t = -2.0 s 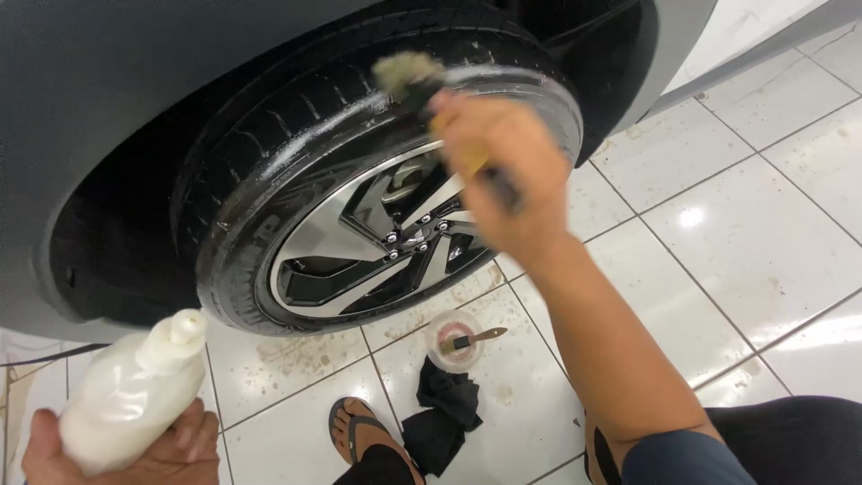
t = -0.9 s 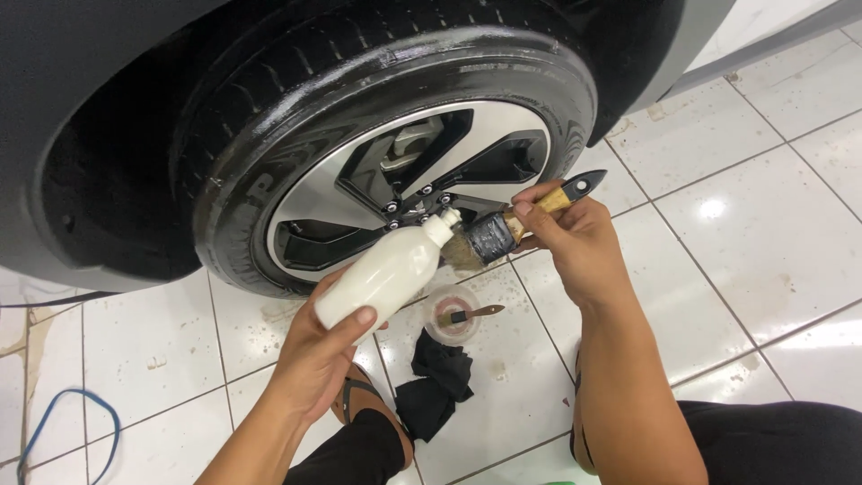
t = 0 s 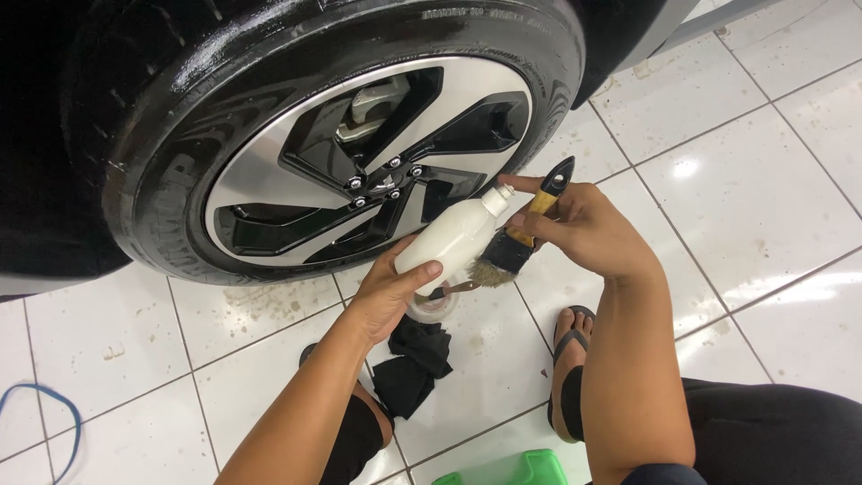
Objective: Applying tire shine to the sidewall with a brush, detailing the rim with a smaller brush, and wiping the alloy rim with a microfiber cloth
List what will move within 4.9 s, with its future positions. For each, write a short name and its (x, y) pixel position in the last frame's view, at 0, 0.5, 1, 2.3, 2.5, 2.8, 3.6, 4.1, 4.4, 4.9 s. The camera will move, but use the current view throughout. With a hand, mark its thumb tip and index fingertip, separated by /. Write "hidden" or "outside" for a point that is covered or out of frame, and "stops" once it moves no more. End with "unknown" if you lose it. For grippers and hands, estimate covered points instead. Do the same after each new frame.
white plastic bottle: (453, 240) (461, 245) (464, 261) (550, 229) (553, 229) (556, 228) (724, 240) stops
wide brush with yellow and black handle: (521, 226) (519, 234) (502, 245) (574, 241) (585, 248) (579, 243) (732, 282) (714, 293) stops
black microfiber cloth: (412, 362) (412, 362) (412, 362) (426, 362) (412, 368) (401, 364) (375, 339) (375, 337) (370, 331) (365, 324)
small wooden-handled brush: (448, 290) (448, 290) (448, 290) (448, 290) (448, 290) (448, 290) (448, 290) (448, 290) (440, 289) (426, 291)
left hand: (442, 265)/(437, 237) (461, 280)/(453, 246) (476, 298)/(459, 258) (423, 370)/(408, 351) (403, 374)/(403, 367) (397, 366)/(386, 361) (371, 341)/(361, 348) (369, 336)/(347, 337) (367, 332)/(342, 331) (367, 317)/(340, 300)
right hand: (514, 223)/(507, 184) (495, 214)/(500, 207) (489, 235)/(496, 235) (564, 220)/(581, 211) (570, 222)/(589, 226) (565, 229)/(579, 217) (765, 270)/(764, 282) (571, 240)/(570, 239) (459, 287)/(468, 283) (433, 287)/(436, 286)

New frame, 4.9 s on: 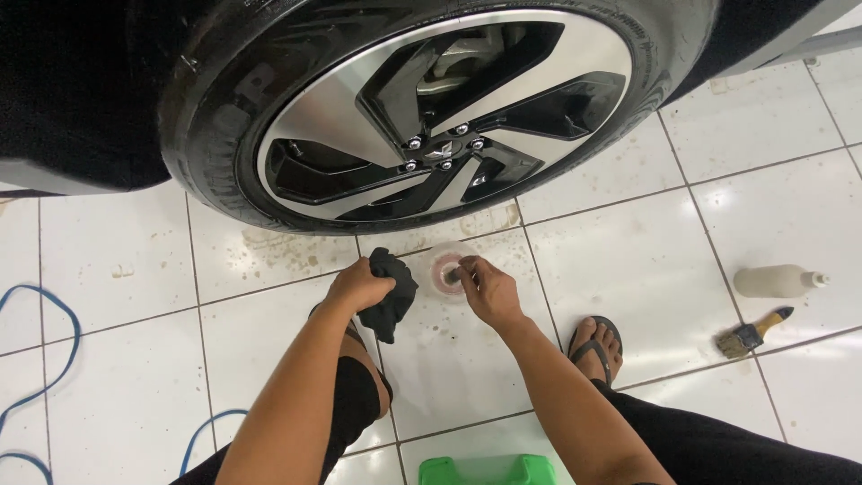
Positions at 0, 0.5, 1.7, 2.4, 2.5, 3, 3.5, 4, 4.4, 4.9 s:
black microfiber cloth: (389, 294) (401, 306) (373, 282) (372, 261) (368, 262) (367, 257) (361, 254) stops
small wooden-handled brush: (465, 273) (469, 262) (493, 252) (449, 141) (488, 117) (468, 125) (488, 129) (457, 148) (484, 117) (515, 103)
left hand: (393, 287)/(366, 264) (392, 329)/(369, 285) (364, 298)/(349, 262) (364, 271)/(344, 232) (358, 271)/(337, 236) (362, 267)/(339, 232) (350, 267)/(331, 231) stops
right hand: (462, 270)/(465, 270) (472, 263)/(476, 261) (522, 244)/(512, 246) (488, 153)/(488, 143) (537, 148)/(536, 129) (515, 147)/(511, 131) (538, 150)/(531, 135) (491, 151)/(489, 145) (534, 136)/(531, 123) (570, 130)/(564, 112)

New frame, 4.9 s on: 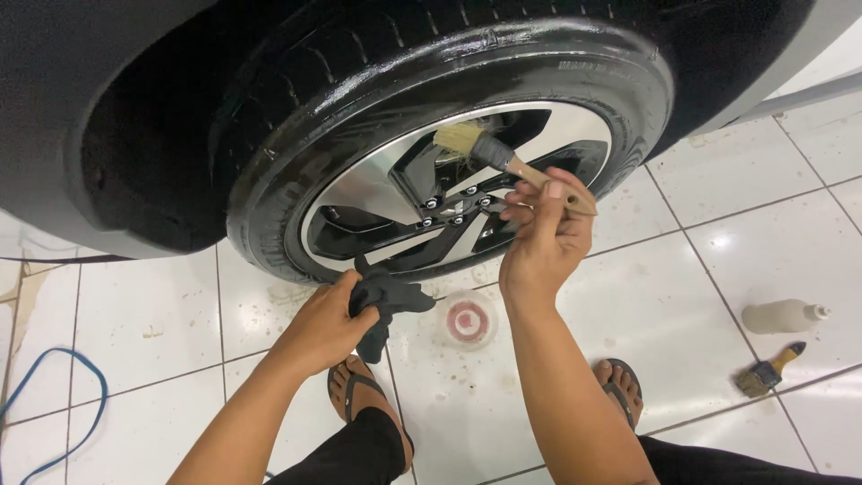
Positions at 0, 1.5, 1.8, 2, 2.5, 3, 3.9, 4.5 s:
small wooden-handled brush: (515, 166) (504, 205) (498, 204) (536, 189) (546, 201) (584, 191) (591, 192) (617, 197)
left hand: (377, 312)/(356, 285) (377, 308)/(350, 279) (368, 310)/(363, 307) (364, 313)/(359, 313) (365, 309)/(356, 312) (367, 307)/(363, 306) (363, 307)/(357, 304) (361, 306)/(352, 297)
right hand: (562, 186)/(556, 171) (519, 215)/(527, 206) (522, 218)/(524, 207) (557, 208)/(552, 204) (571, 216)/(565, 209) (615, 210)/(610, 203) (622, 205)/(616, 202) (642, 214)/(637, 209)

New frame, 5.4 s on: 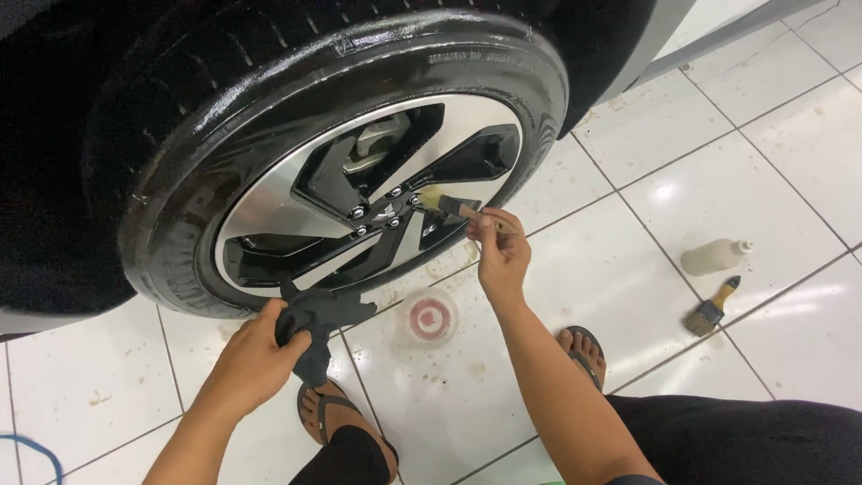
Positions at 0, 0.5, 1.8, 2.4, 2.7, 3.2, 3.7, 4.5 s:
black microfiber cloth: (318, 321) (317, 323) (315, 321) (305, 323) (294, 342) (299, 349) (299, 347) (290, 371)
small wooden-handled brush: (467, 212) (490, 224) (439, 231) (400, 277) (362, 296) (348, 292) (410, 256) (290, 279)
left hand: (303, 333)/(297, 332) (301, 332)/(294, 322) (297, 332)/(295, 329) (297, 339)/(266, 317) (291, 346)/(262, 330) (292, 358)/(267, 341) (297, 355)/(271, 337) (289, 375)/(264, 353)
right hand: (486, 218)/(481, 213) (513, 227)/(507, 226) (446, 243)/(447, 235) (404, 290)/(400, 280) (361, 308)/(358, 297) (355, 299)/(350, 289) (421, 272)/(413, 262) (304, 287)/(292, 277)

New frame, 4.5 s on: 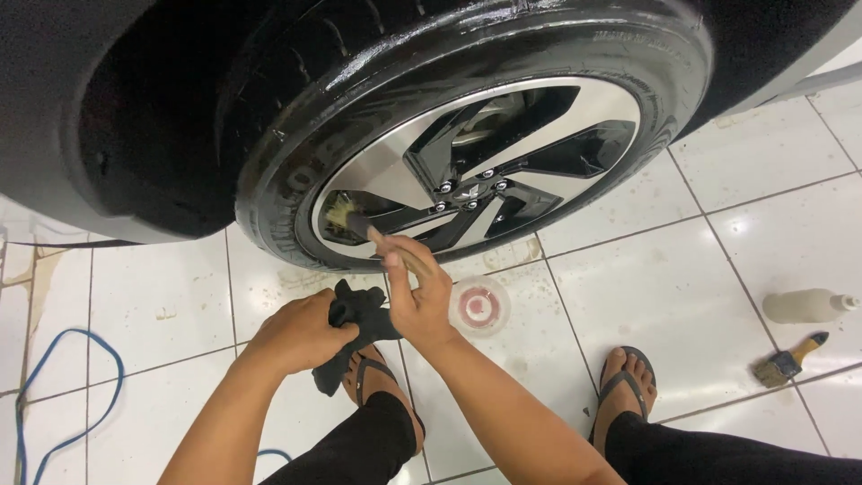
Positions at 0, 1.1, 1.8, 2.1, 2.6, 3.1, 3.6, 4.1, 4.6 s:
small wooden-handled brush: (377, 238) (418, 214) (471, 201) (520, 177) (473, 190) (445, 195) (547, 159) (534, 192) (551, 194)
left hand: (356, 331)/(331, 305) (358, 327)/(329, 296) (356, 321)/(329, 295) (358, 325)/(328, 298) (359, 325)/(328, 299) (361, 323)/(326, 293) (350, 319)/(341, 312) (349, 316)/(336, 320) (344, 316)/(332, 322)
right hand: (389, 250)/(379, 237) (438, 238)/(433, 223) (495, 212)/(489, 201) (541, 211)/(539, 189) (492, 223)/(483, 201) (455, 234)/(449, 222) (562, 200)/(558, 173) (551, 218)/(541, 200) (563, 219)/(555, 202)

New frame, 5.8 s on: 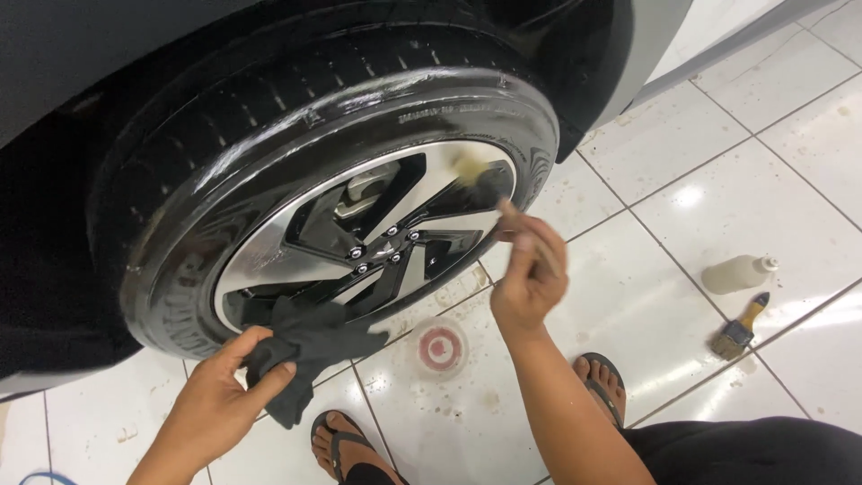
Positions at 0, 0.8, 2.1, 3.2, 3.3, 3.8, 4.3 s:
black microfiber cloth: (307, 348) (321, 403) (292, 381) stops
small wooden-handled brush: (505, 205) (479, 222) (378, 283) (393, 294) (388, 294) (421, 284) (447, 265)
left hand: (292, 363)/(292, 351) (300, 418)/(298, 405) (290, 390)/(271, 387) (283, 393)/(267, 396) (282, 393)/(266, 394) stops
right hand: (524, 238)/(518, 222) (503, 231)/(487, 236) (386, 301)/(379, 290) (395, 307)/(387, 295) (391, 312)/(384, 300) (421, 298)/(415, 284) (455, 278)/(447, 265)

